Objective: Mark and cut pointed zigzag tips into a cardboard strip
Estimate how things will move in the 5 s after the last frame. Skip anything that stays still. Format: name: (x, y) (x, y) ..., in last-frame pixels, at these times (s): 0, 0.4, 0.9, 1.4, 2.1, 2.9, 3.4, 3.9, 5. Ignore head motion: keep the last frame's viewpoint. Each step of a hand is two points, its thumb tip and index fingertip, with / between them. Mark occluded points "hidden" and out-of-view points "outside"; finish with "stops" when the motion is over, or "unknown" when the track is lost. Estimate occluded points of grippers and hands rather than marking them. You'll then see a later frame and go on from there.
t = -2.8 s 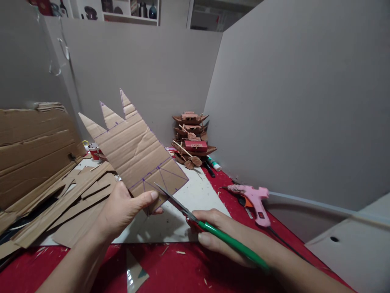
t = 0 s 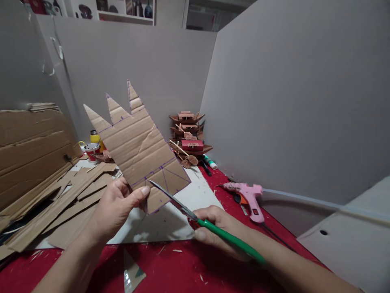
cardboard strip with pointed tips and purple marks: (138, 151) (140, 153) (138, 153) (138, 153) (142, 155) (141, 154) (143, 153) (130, 148) (116, 151)
scissors with green and red handles: (198, 221) (197, 219) (197, 221) (196, 221) (197, 221) (196, 221) (198, 222) (194, 219) (191, 213)
left hand: (154, 191)/(149, 186) (159, 193)/(152, 198) (157, 191)/(152, 200) (148, 181)/(150, 176) (150, 182)/(153, 183) (150, 181)/(152, 180) (149, 182)/(153, 176) (139, 174)/(140, 173) (146, 177)/(140, 170)
right hand: (194, 234)/(203, 241) (192, 231)/(200, 239) (193, 235)/(205, 241) (194, 234)/(203, 241) (193, 233)/(207, 243) (203, 231)/(201, 246) (197, 230)/(211, 250) (198, 231)/(204, 242) (188, 232)/(197, 225)

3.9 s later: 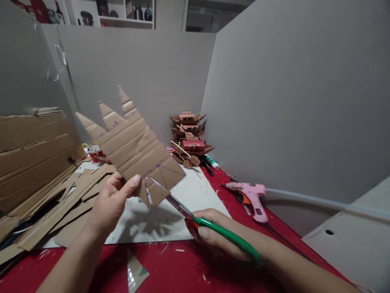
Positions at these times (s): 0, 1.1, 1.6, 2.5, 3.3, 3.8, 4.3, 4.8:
cardboard strip with pointed tips and purple marks: (132, 150) (118, 154) (127, 156) (119, 159) (120, 160) (123, 160) (126, 161) (135, 164)
scissors with green and red handles: (195, 219) (192, 213) (192, 213) (191, 216) (190, 216) (190, 216) (188, 211) (190, 208)
left hand: (141, 175)/(141, 174) (147, 178)/(141, 172) (154, 180)/(145, 170) (140, 175)/(136, 169) (138, 175)/(133, 177) (136, 179)/(131, 176) (134, 179)/(132, 172) (135, 185)/(135, 173)
right hand: (198, 230)/(205, 241) (189, 231)/(199, 224) (190, 231)/(201, 229) (189, 238)/(202, 229) (188, 237)/(198, 225) (188, 235)/(196, 227) (187, 231)/(193, 217) (191, 220)/(192, 206)

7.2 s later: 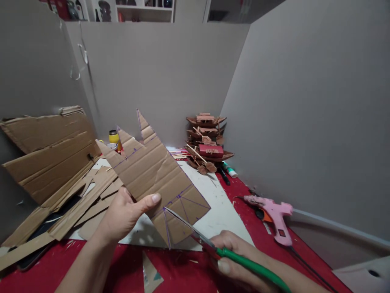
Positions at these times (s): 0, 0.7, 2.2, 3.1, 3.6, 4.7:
cardboard strip with pointed tips and purple marks: (152, 177) (151, 175) (125, 163) (126, 165) (129, 167) hidden
scissors with green and red handles: (215, 249) (215, 248) (213, 235) (206, 223) (206, 230) (211, 222)
left hand: (160, 193)/(159, 173) (159, 192)/(162, 184) (142, 177)/(139, 171) (147, 179)/(142, 175) (150, 179)/(142, 172) unknown
right hand: (218, 265)/(230, 272) (223, 262)/(221, 272) (221, 261)/(221, 256) (204, 239)/(216, 236) (204, 251)/(217, 245) (212, 242)/(223, 241)

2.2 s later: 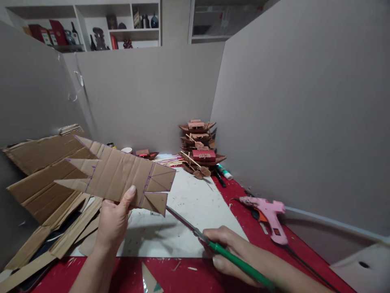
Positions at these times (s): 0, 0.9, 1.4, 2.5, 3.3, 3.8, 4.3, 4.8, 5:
cardboard strip with pointed tips and purple marks: (121, 177) (122, 178) (125, 180) hidden (143, 175) (149, 178) (151, 180) (149, 177) (134, 169)
scissors with green and red handles: (207, 240) (201, 229) (201, 236) (205, 228) (212, 239) (209, 240) (212, 241) (206, 239) (207, 233)
right hand: (213, 264)/(216, 261) (200, 245)/(212, 241) (199, 257)/(213, 251) (206, 247)/(217, 246) (217, 261)/(230, 259) (214, 260)/(227, 263) (214, 256)/(232, 265) (209, 260)/(223, 263) (211, 255)/(225, 255)

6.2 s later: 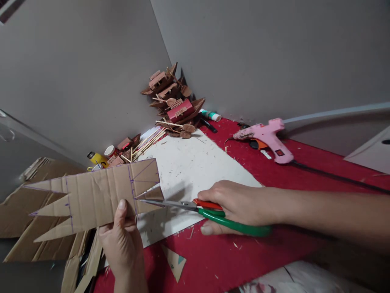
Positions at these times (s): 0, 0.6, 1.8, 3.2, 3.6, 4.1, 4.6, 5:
cardboard strip with pointed tips and purple marks: (101, 197) (116, 193) (100, 199) (143, 196) (146, 196) (144, 193) (122, 195) (104, 200)
scissors with green and red handles: (197, 208) (198, 207) (212, 191) (228, 200) (215, 189) (217, 196) (200, 189) (201, 203)
left hand: (123, 199)/(108, 193) (136, 198)/(121, 188) (118, 199)/(107, 193) (165, 201)/(161, 200) (163, 206)/(161, 197) (155, 207)/(150, 189) (133, 202)/(126, 194) (119, 203)/(113, 203)
right hand: (201, 233)/(215, 218) (201, 230)/(216, 218) (203, 206)/(212, 197) (199, 203)/(199, 200) (190, 203)/(191, 205) (190, 205)/(198, 210) (194, 206)/(206, 201) (201, 226)/(212, 213)

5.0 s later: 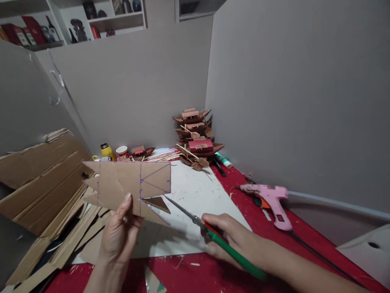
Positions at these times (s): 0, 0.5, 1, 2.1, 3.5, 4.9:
cardboard strip with pointed tips and purple marks: (121, 186) (124, 183) (127, 184) (128, 184) (131, 189) (135, 189)
scissors with green and red handles: (205, 229) (208, 243) (211, 239) (215, 239) (211, 241) (206, 236)
left hand: (131, 195)/(127, 192) (142, 196)/(135, 195) (141, 200)/(136, 189) (144, 200)/(134, 184) (136, 199)/(126, 180) (152, 205)/(150, 198)
right hand: (202, 250)/(213, 243) (210, 259)/(225, 268) (217, 247)/(221, 274) (224, 248)/(224, 269) (209, 263)/(223, 249) (204, 257)/(220, 253)

